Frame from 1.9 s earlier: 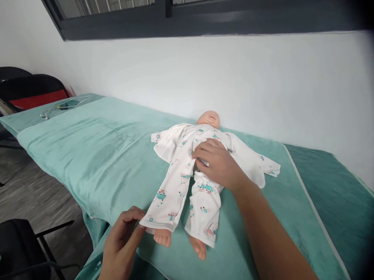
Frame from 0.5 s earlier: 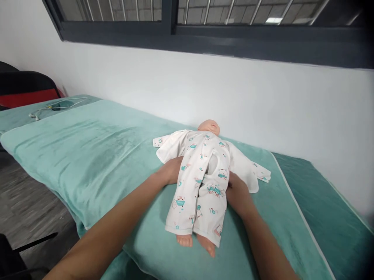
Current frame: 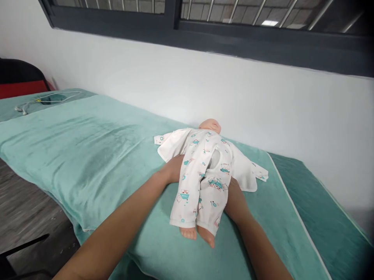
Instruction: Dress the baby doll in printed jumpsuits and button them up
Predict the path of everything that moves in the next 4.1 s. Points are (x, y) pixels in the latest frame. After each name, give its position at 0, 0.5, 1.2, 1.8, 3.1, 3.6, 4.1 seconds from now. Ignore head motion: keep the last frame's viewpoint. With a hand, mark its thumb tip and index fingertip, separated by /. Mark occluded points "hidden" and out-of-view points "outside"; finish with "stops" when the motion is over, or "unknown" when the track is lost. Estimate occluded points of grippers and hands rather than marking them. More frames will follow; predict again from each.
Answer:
white printed baby pants: (202, 181) (200, 184) (200, 189) stops
left hand: (196, 175)/(197, 164) (189, 170)/(188, 168) (174, 174)/(174, 181) (171, 168)/(175, 173) (182, 134)/(181, 134) (220, 133)/(218, 138) (208, 131)/(210, 136)
right hand: (211, 185)/(208, 177) (215, 189)/(210, 181) (227, 184)/(225, 188) (246, 181)/(250, 187) (211, 138)/(213, 134) (215, 138)/(211, 134) (215, 136)/(216, 141)

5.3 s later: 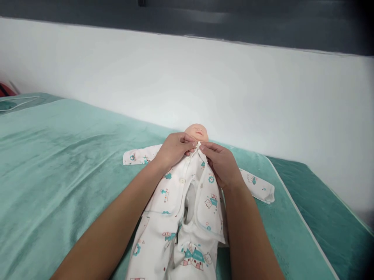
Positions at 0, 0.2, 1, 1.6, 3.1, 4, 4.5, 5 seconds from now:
white printed baby shirt: (192, 173) (191, 172) (191, 175) (191, 175) (186, 179) stops
left hand: (197, 143)/(197, 145) (198, 144)/(196, 145) (193, 151)/(197, 147) (186, 167)/(187, 166) (190, 166)/(186, 169) (182, 173)/(183, 176) (189, 167)/(187, 168) (185, 167)/(185, 169)
right hand: (201, 146)/(197, 145) (198, 148)/(198, 145) (193, 158)/(198, 150) (200, 176)/(208, 186) (183, 172)/(192, 166) (189, 194)/(196, 194) (189, 191)/(191, 195) (190, 185)/(193, 197)

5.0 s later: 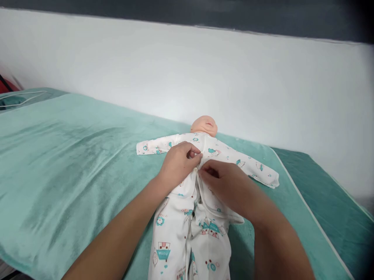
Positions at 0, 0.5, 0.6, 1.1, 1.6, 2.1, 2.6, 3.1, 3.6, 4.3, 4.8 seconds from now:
left hand: (200, 154)/(200, 157) (202, 155)/(199, 160) (202, 155)/(200, 160) (199, 154)/(206, 157) (199, 156)/(209, 157) (201, 154)/(199, 147) (196, 158)/(199, 146) (195, 159)/(201, 151) (197, 158)/(201, 158) stops
right hand: (206, 170)/(210, 180) (206, 158)/(206, 159) (207, 159)/(206, 157) (206, 159)/(208, 154) (206, 160)/(207, 154) (205, 160)/(204, 155) (202, 161)/(204, 155) (202, 161)/(205, 154) (203, 161)/(205, 154) (206, 165)/(203, 154) (206, 164)/(204, 153)

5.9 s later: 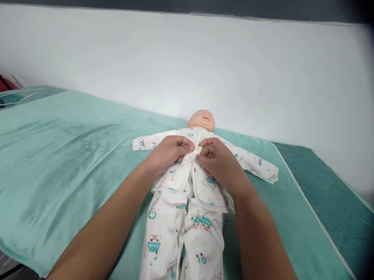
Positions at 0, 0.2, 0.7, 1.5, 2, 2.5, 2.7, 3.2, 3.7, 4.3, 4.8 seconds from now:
left hand: (196, 148)/(195, 150) (197, 147)/(195, 149) (193, 167)/(193, 168) (203, 157)/(198, 159) (201, 157)/(196, 160) (200, 158)/(195, 160) (202, 161)/(196, 161) (201, 162)/(195, 160) (206, 169)/(193, 163) (194, 162)/(194, 164) (201, 166)/(194, 167)
right hand: (199, 157)/(200, 147) (199, 154)/(202, 146) (196, 173)/(207, 179) (200, 172)/(205, 180) (205, 152)/(211, 163) (199, 153)/(206, 169) (202, 148)/(205, 166) (202, 147)/(202, 163) (199, 148)/(200, 163) stops

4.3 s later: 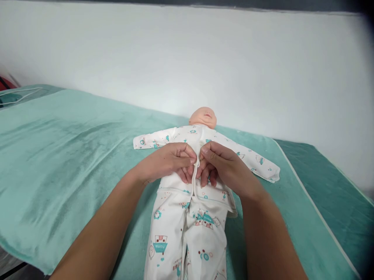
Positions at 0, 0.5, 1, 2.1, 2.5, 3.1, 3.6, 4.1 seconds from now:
left hand: (197, 161)/(197, 163) (204, 165)/(196, 165) (194, 166)/(199, 169) (189, 167)/(195, 167) (185, 167)/(195, 159) (192, 171)/(199, 165) (165, 183)/(170, 185) (151, 205)/(155, 206)
right hand: (202, 147)/(204, 160) (201, 148)/(204, 160) (202, 147)/(204, 159) (201, 148)/(204, 160) (201, 148)/(204, 160) (195, 156)/(199, 158) (217, 185)/(218, 193) outside/(221, 278)

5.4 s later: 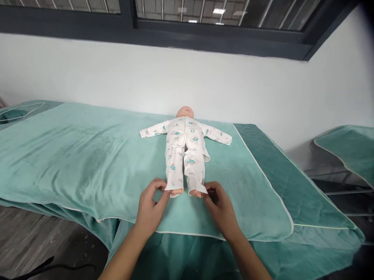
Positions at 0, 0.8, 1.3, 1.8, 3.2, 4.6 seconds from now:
left hand: (167, 188)/(168, 188) (181, 186)/(185, 183) (178, 197)/(175, 185) (173, 198)/(172, 186) (150, 146)/(147, 137) (132, 201)/(136, 188)
right hand: (206, 192)/(206, 190) (201, 188)/(197, 183) (201, 198)/(202, 191) (202, 202)/(204, 195) (205, 156)/(203, 156) (211, 172)/(210, 169)

